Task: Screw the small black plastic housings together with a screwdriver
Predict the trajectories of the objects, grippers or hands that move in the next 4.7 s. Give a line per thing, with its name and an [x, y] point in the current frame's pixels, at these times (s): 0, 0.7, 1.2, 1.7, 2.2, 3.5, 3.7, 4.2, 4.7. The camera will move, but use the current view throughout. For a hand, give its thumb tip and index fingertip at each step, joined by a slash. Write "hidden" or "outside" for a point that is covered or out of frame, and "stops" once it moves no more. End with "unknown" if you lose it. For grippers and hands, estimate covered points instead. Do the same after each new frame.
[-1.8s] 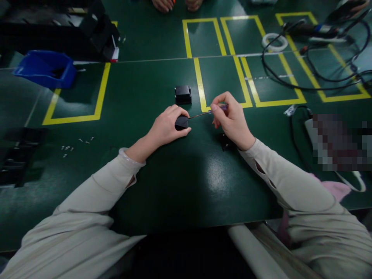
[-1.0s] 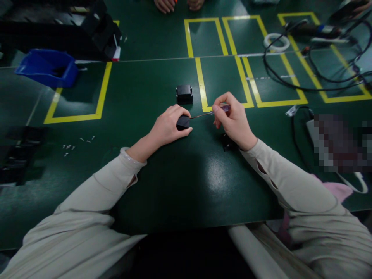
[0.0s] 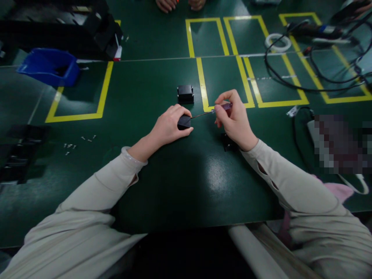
purple-handled screwdriver: [213, 111] [214, 113] [208, 115] [203, 112] [202, 113] [208, 108] stops
small black plastic housing: [184, 122] [186, 124] [190, 130] [186, 130] [187, 129] hidden hidden hidden hidden
left hand: [191, 128]/[190, 119] [195, 131]/[193, 121] [199, 139]/[198, 126] [193, 139]/[196, 126] [195, 134]/[193, 123] [196, 121]/[194, 122] [195, 121]/[193, 123] [194, 123]/[193, 124] [194, 125]/[193, 123]
right hand: [213, 105]/[218, 106] [212, 105]/[218, 111] [198, 111]/[205, 110] [197, 109]/[196, 106] [195, 109]/[197, 108] [202, 111]/[199, 107] [200, 111]/[200, 108] [201, 111]/[200, 109] [204, 111]/[201, 106]

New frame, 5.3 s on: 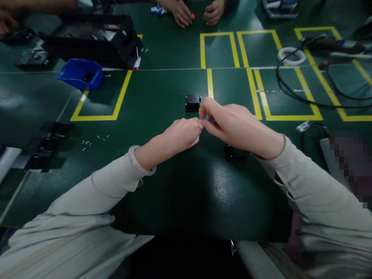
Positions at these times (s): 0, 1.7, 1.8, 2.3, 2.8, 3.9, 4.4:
purple-handled screwdriver: [210, 120] [189, 122] [186, 124] [187, 130] [190, 129] [193, 125] [193, 125]
right hand: [204, 123]/[201, 116] [192, 146]/[187, 128] [194, 150]/[185, 130] [202, 144]/[185, 135] [202, 143]/[188, 133] [202, 142]/[190, 129] [202, 143]/[190, 128]

